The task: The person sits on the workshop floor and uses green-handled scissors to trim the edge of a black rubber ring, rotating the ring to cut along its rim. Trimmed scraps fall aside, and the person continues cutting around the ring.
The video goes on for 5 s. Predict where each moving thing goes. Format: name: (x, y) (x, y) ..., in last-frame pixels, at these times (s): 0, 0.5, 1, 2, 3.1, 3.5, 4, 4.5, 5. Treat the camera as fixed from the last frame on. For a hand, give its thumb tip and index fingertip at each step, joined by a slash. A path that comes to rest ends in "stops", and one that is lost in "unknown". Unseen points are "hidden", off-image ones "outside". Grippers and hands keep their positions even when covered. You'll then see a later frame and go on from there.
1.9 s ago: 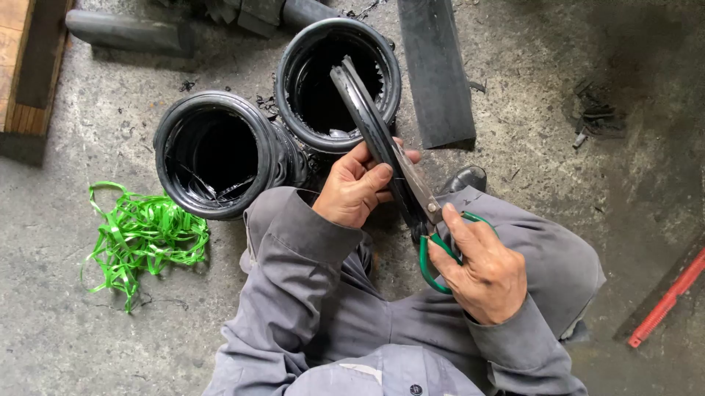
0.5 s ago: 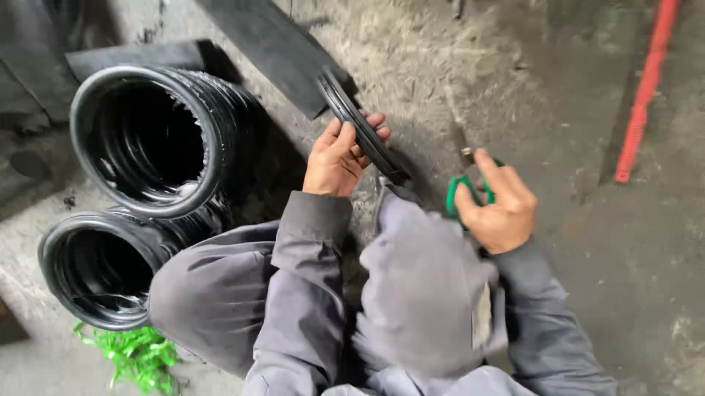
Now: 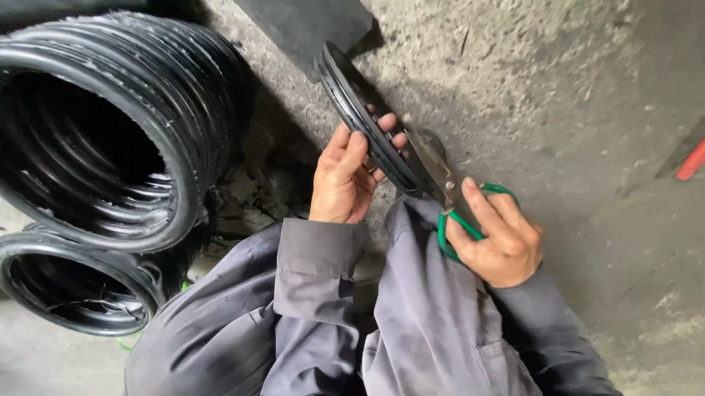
black rubber ring: (372, 121) (366, 120) (370, 123) (375, 157) (363, 151) (362, 152) (361, 154) (362, 158) (377, 156)
green-handled scissors: (449, 188) (435, 184) (435, 185) (421, 179) (430, 204) (425, 202) (418, 203) (418, 202) (416, 188)
left hand: (357, 135)/(369, 111) (357, 129)/(370, 115) (370, 138)/(381, 129) (396, 183)/(406, 171) (339, 159)/(359, 148) (351, 164)/(369, 155) (357, 171)/(372, 163) (374, 181)/(387, 174) (373, 166)/(386, 156)
right hand: (454, 214)/(466, 180) (444, 209)/(446, 184) (445, 212)/(448, 177) (442, 210)/(430, 200) (443, 232)/(438, 207) (439, 231)/(430, 211) (430, 230)/(428, 191) (429, 231)/(427, 192) (433, 213)/(427, 184)

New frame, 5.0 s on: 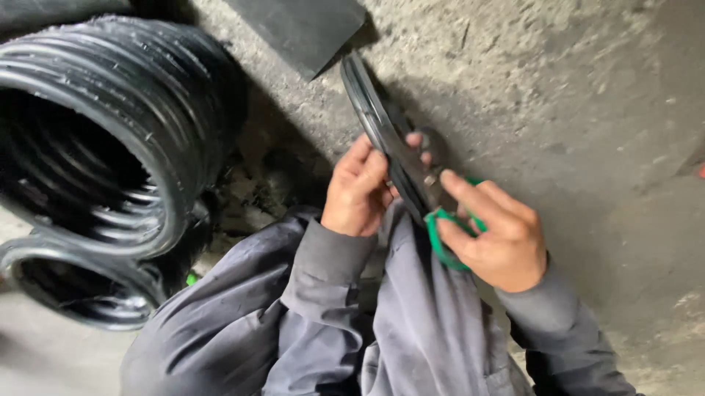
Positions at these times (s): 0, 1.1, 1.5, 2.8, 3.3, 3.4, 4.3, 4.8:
black rubber ring: (386, 134) (370, 126) (369, 126) (371, 105) (372, 117) (371, 117) (382, 127) (363, 124)
green-handled scissors: (432, 183) (445, 210) (443, 208) (447, 205) (448, 207) (447, 208) (436, 191) (476, 186)
left hand: (379, 154)/(398, 130) (347, 141)/(362, 122) (357, 145)/(371, 129) (369, 146)/(384, 125) (361, 141)/(377, 124) (360, 142)/(375, 125) (395, 169)/(409, 150) (340, 142)/(356, 125)
right hand: (448, 217)/(447, 182) (453, 244)/(461, 207) (452, 241)/(458, 205) (455, 232)/(464, 199) (460, 239)/(456, 240) (461, 237)/(454, 238) (450, 231)/(440, 216) (473, 221)/(485, 181)

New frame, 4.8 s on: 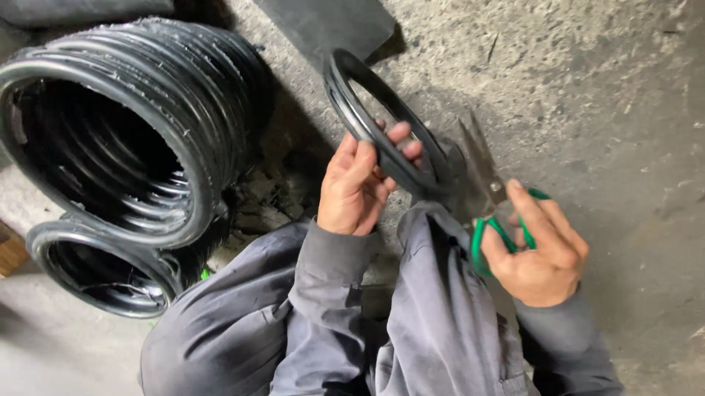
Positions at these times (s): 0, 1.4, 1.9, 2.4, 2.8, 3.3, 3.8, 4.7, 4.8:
black rubber ring: (387, 125) (383, 127) (390, 131) (388, 133) (373, 121) (382, 127) (389, 132) (394, 115) (396, 114)
green-handled scissors: (495, 190) (450, 199) (443, 182) (467, 191) (451, 205) (444, 196) (443, 190) (460, 206) (459, 206)
left hand: (364, 141)/(379, 126) (394, 157)/(403, 139) (413, 177)/(421, 152) (365, 149)/(385, 128) (363, 143)/(389, 128) (385, 159)/(409, 151) (408, 177)/(424, 164) (384, 153)/(404, 134) (387, 154)/(406, 134)
right hand: (490, 225)/(505, 185) (456, 233)/(452, 212) (449, 222)/(450, 187) (468, 214)/(474, 177) (459, 234)/(467, 195) (456, 235)/(449, 209) (451, 228)/(444, 202) (468, 237)/(472, 209) (468, 236)/(464, 227)

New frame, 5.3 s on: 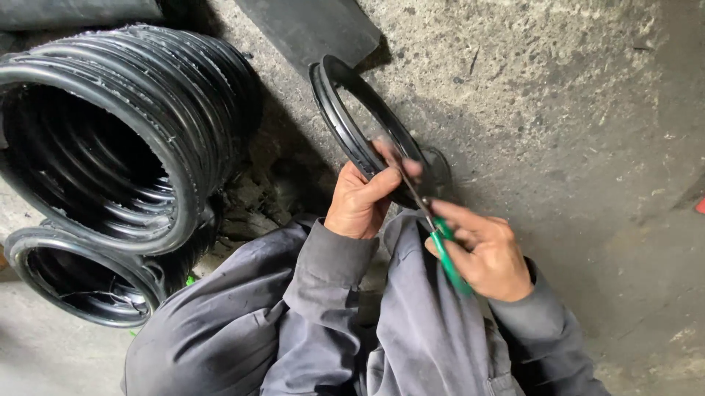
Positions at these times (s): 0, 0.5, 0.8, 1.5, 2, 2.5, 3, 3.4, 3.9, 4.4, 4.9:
black rubber ring: (369, 130) (362, 122) (366, 124) (369, 128) (373, 130) (374, 131) (395, 137) (373, 137) (374, 137) (396, 146) (432, 161)
green-handled scissors: (427, 213) (428, 192) (430, 183) (450, 208) (446, 209) (442, 206) (444, 181) (474, 190) (451, 209) (453, 192) (497, 167)
left hand: (394, 174)/(393, 160) (408, 160)/(398, 153) (404, 155)/(396, 148) (367, 150)/(390, 136) (368, 155)/(390, 142) (382, 164)/(403, 150) (421, 201)/(434, 188) (357, 154)/(382, 134) (369, 156)/(397, 142) (414, 181)/(432, 172) (464, 247)/(452, 249)
right hand: (438, 242)/(438, 204) (522, 239)/(528, 232) (448, 220)/(457, 187) (455, 239)/(455, 226) (447, 242)/(461, 205) (441, 237)/(456, 201) (446, 214)/(464, 175) (467, 224)/(486, 184) (452, 238)/(467, 205) (455, 233)/(450, 208) (484, 208)/(502, 160)

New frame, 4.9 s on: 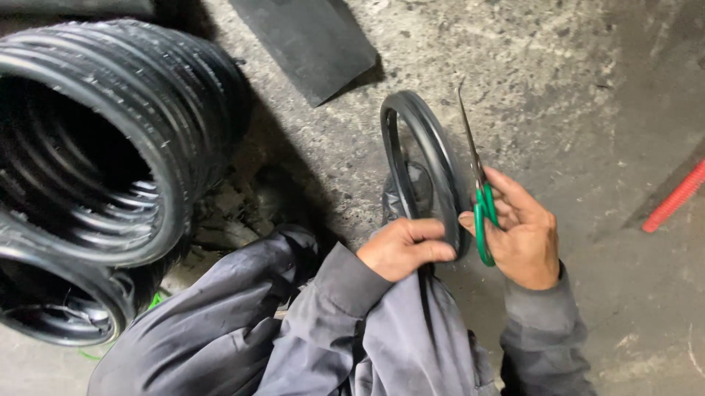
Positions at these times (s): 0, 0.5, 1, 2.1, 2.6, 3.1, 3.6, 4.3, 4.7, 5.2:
black rubber ring: (420, 171) (439, 214) (427, 169) (333, 136) (336, 136) (339, 131) (340, 128) (360, 126) (340, 132) (342, 134)
green-handled scissors: (480, 178) (494, 247) (615, 125) (422, 215) (416, 206) (416, 206) (417, 203) (413, 195) (427, 205) (427, 208)
left hand: (450, 254)/(438, 257) (398, 188)/(379, 144) (399, 210)/(376, 200) (307, 144)/(342, 119) (320, 146)/(353, 121) (330, 146)/(360, 123) (336, 144)/(367, 120) (371, 158)/(397, 141) (326, 146)/(359, 120) (331, 147)/(360, 121)
right hand: (468, 217)/(485, 172) (495, 271)/(485, 217) (566, 144)/(632, 114) (425, 240)/(436, 208) (415, 232)/(425, 203) (416, 235)/(425, 205) (415, 232)/(429, 200) (413, 227)/(406, 211) (426, 235)/(441, 199) (428, 236)/(423, 232)

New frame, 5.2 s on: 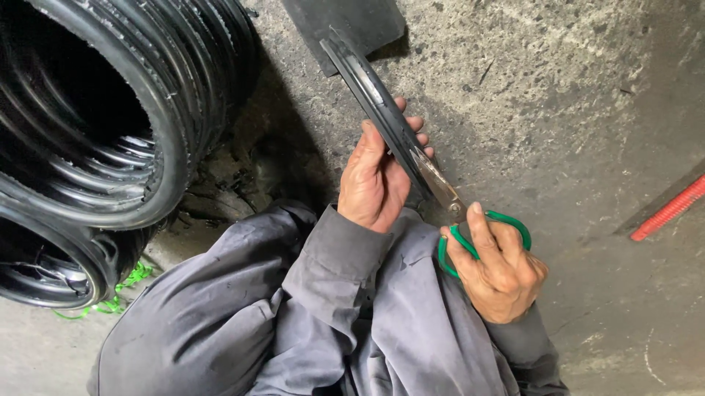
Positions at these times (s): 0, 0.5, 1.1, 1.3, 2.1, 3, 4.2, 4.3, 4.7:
green-handled scissors: (455, 207) (455, 204) (452, 201) (450, 202) (450, 196) (448, 212) (439, 205) (438, 204) (437, 196)
left hand: (365, 127)/(399, 104) (377, 129)/(409, 107) (382, 129)/(416, 110) (385, 132)/(417, 115) (400, 150)/(427, 137) (347, 119)/(392, 105) (352, 125)/(393, 110) (354, 127)/(394, 112) (368, 134)/(403, 119)
right hand: (450, 235)/(449, 232) (446, 231)/(468, 204) (442, 231)/(468, 201) (440, 231)/(464, 202) (438, 228)/(461, 196) (446, 235)/(467, 205) (434, 231)/(456, 201) (433, 229)/(453, 200) (429, 225)/(453, 195)

